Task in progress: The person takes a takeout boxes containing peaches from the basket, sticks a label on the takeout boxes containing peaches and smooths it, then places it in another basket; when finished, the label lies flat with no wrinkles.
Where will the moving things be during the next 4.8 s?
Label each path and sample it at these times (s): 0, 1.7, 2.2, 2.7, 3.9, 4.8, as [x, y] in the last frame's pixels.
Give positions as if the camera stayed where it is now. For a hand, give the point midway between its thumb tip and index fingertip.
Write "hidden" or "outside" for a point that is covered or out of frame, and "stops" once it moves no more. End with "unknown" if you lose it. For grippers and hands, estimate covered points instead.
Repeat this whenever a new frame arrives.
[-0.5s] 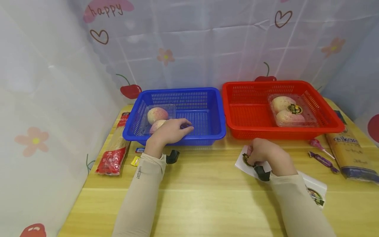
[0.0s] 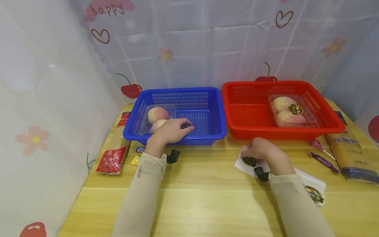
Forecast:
clear plastic box of two peaches: [292, 111] hidden hidden [288, 82] [201, 96] [195, 114]
round black and gold label: [296, 109] hidden hidden [286, 86] [238, 124] [265, 163]
left hand: [195, 127] [192, 126] [192, 127] [206, 112] [185, 91] [188, 106]

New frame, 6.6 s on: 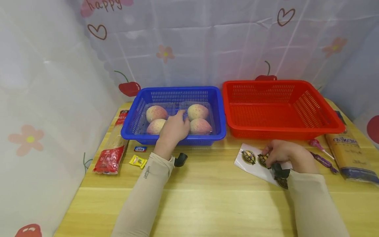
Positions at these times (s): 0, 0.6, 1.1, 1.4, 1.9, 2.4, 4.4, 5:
purple wrapped candy: [323, 161] [323, 161] [323, 161] [323, 161] [323, 161] [323, 161] [306, 156] [186, 177]
small yellow candy packet: [138, 161] [138, 161] [138, 161] [138, 161] [138, 161] [138, 161] hidden [205, 184]
left hand: [188, 114] [189, 117] [190, 117] [190, 117] [190, 117] [190, 117] [153, 167] [185, 175]
right hand: [267, 162] [261, 154] [249, 157] [249, 158] [248, 159] [251, 159] [302, 162] [193, 178]

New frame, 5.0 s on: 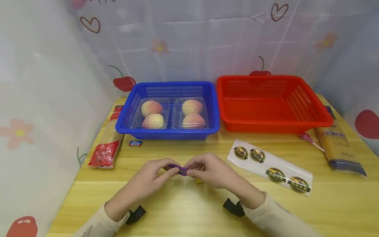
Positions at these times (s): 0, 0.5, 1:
purple wrapped candy: [181, 170] [139, 160] [139, 160]
small yellow candy packet: [200, 178] [224, 164] hidden
left hand: [180, 168] [133, 153] unknown
right hand: [188, 171] [226, 169] unknown

